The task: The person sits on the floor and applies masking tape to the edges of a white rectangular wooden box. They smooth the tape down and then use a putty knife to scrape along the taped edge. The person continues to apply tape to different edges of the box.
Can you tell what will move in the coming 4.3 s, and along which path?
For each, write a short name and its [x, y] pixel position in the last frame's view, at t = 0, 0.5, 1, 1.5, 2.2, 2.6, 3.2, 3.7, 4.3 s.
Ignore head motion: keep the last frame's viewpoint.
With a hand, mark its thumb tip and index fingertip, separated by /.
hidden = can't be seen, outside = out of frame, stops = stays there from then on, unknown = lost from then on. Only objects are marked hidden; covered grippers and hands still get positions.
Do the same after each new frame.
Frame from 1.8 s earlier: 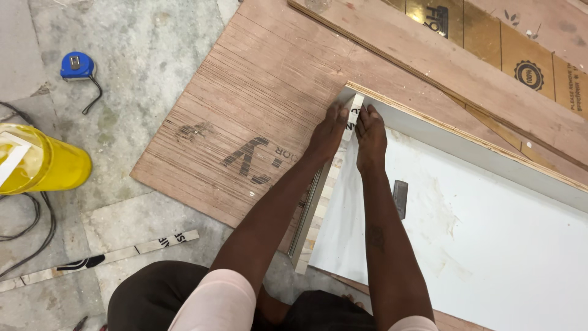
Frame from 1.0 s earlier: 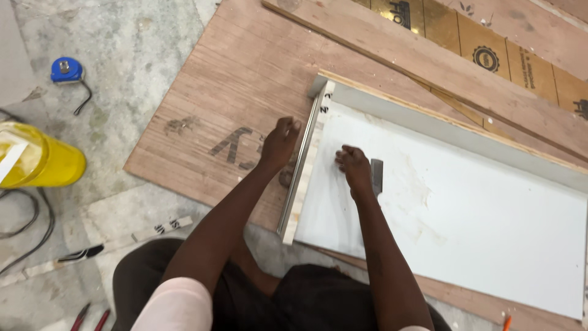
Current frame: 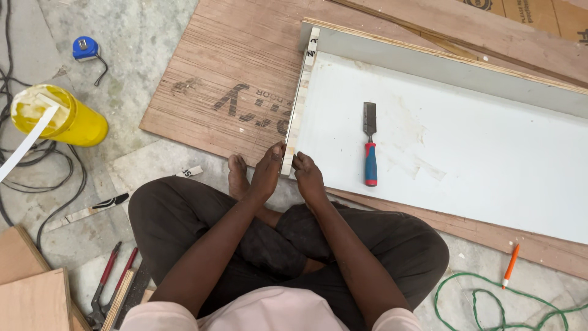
white rectangular wooden box: [441, 138] [441, 138] [441, 138] [441, 138] [460, 151] [462, 145] [442, 120] [344, 80] [297, 67]
white edge strip with printed letters: [300, 101] [302, 94] [300, 90] [298, 90] [296, 87] [295, 79] [268, 52] outside outside
left hand: [277, 146]/[281, 142] [270, 142]/[278, 139] [268, 138]/[276, 135] [266, 139]/[273, 140] [301, 120]/[284, 98] [293, 115]/[283, 103] [267, 83]/[260, 74] [154, 21]/[152, 15] [111, 22]/outside
right hand: [301, 171]/[301, 150] [302, 164]/[304, 146] [300, 165]/[302, 140] [305, 160]/[302, 145] [328, 186]/[329, 165] [325, 178]/[327, 160] [297, 172]/[303, 140] [200, 122]/[202, 86] [186, 100]/[187, 72]

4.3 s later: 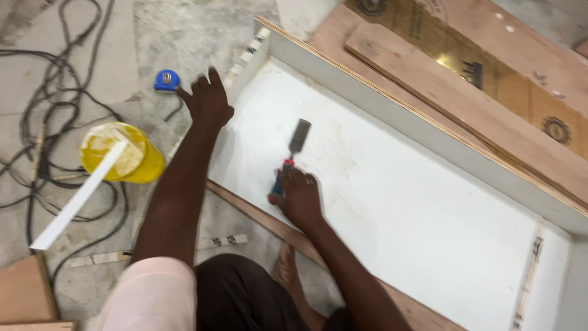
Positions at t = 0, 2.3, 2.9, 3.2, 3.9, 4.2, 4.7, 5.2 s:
white rectangular wooden box: [390, 188] [367, 169] [350, 157] [348, 186] [359, 188] [353, 185] [343, 171] [357, 198]
white edge strip with black gear logo: [528, 276] [528, 276] [528, 276] [528, 276] [455, 284] [445, 279] [433, 278] outside
left hand: [226, 109]/[211, 73] [251, 162]/[233, 138] [282, 180]/[272, 161] [352, 261]/[340, 257] [402, 314]/[396, 293] [390, 307]/[387, 292] [385, 314]/[385, 298] outside

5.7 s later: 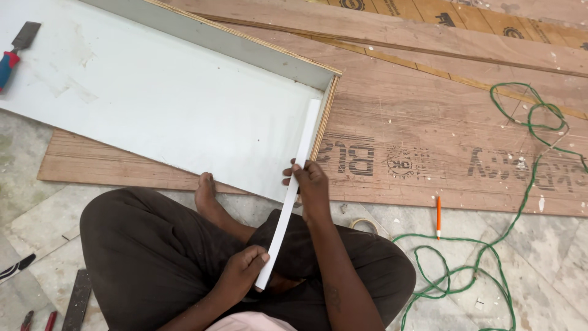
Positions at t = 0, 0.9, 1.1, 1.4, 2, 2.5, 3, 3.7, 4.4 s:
white rectangular wooden box: [142, 87] [142, 87] [142, 87] [155, 74] [162, 74] [161, 78] [164, 78] [162, 76] [159, 77]
white edge strip with black gear logo: [289, 198] [245, 127] [236, 128] stops
left hand: [268, 254]/[270, 262] [251, 152]/[239, 140] [257, 139]/[243, 121] [327, 100]/[315, 81] [325, 97]/[322, 79] [334, 97]/[321, 89] [331, 85]/[321, 91] [331, 90]/[320, 83] [327, 93]/[317, 83]
right hand: [293, 166]/[292, 163] [250, 170]/[256, 158] [281, 150]/[294, 136] [291, 159]/[314, 140] [295, 165]/[313, 145] stops

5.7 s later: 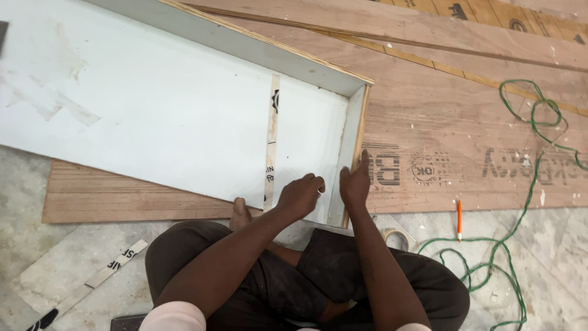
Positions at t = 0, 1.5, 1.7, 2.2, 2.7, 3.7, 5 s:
white rectangular wooden box: [152, 101] [219, 103] [222, 103] [233, 104] [254, 120] [168, 68] [138, 95]
left hand: [316, 194]/[319, 191] [317, 196]/[320, 195] [325, 199]/[318, 199] [321, 187]/[324, 181] [322, 191]/[320, 190] [314, 184]/[310, 184] [314, 197]/[310, 196]
right hand: [346, 168]/[369, 151] [346, 163]/[369, 146] [346, 163]/[369, 147] [349, 164]/[369, 147] [352, 168]/[371, 150] [349, 76]/[360, 82] [353, 83]/[362, 89]

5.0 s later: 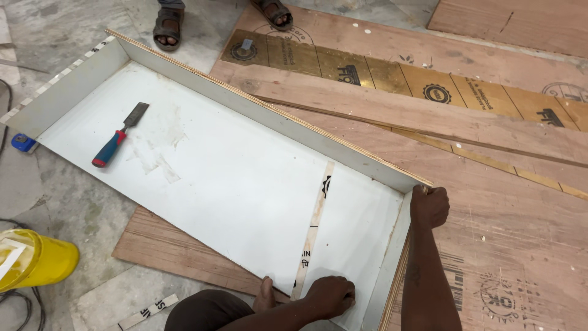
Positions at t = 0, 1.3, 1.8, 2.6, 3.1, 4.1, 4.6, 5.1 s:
white rectangular wooden box: [211, 175] [226, 207] [253, 213] stops
white edge strip with black gear logo: [314, 227] [314, 227] [314, 227] [319, 214] [394, 296] outside outside outside
left hand: [351, 304]/[347, 301] [313, 219]/[312, 210] [188, 250]/[190, 251] [313, 265]/[302, 254] outside outside outside outside
right hand: [417, 188]/[428, 195] [391, 278]/[414, 256] [393, 299]/[413, 282] [420, 299]/[422, 287] [445, 317]/[443, 282] outside outside outside

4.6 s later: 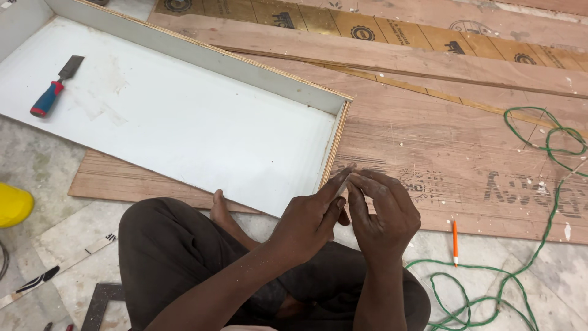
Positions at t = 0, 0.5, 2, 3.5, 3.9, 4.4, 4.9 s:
white edge strip with black gear logo: [340, 190] [334, 191] [297, 253] [286, 257] [327, 225] [298, 261] [329, 197]
left hand: [344, 201]/[347, 164] [343, 200]/[346, 166] [340, 198]/[352, 190] [340, 200]/[345, 201] [347, 222]/[358, 219] [345, 205]/[356, 198] [341, 200]/[344, 191]
right hand: [351, 181]/[356, 176] [345, 182]/[349, 178] [351, 180]/[359, 179] [345, 173]/[354, 179] [487, 174]/[493, 177] [433, 166]/[431, 164] [349, 182]/[356, 179]

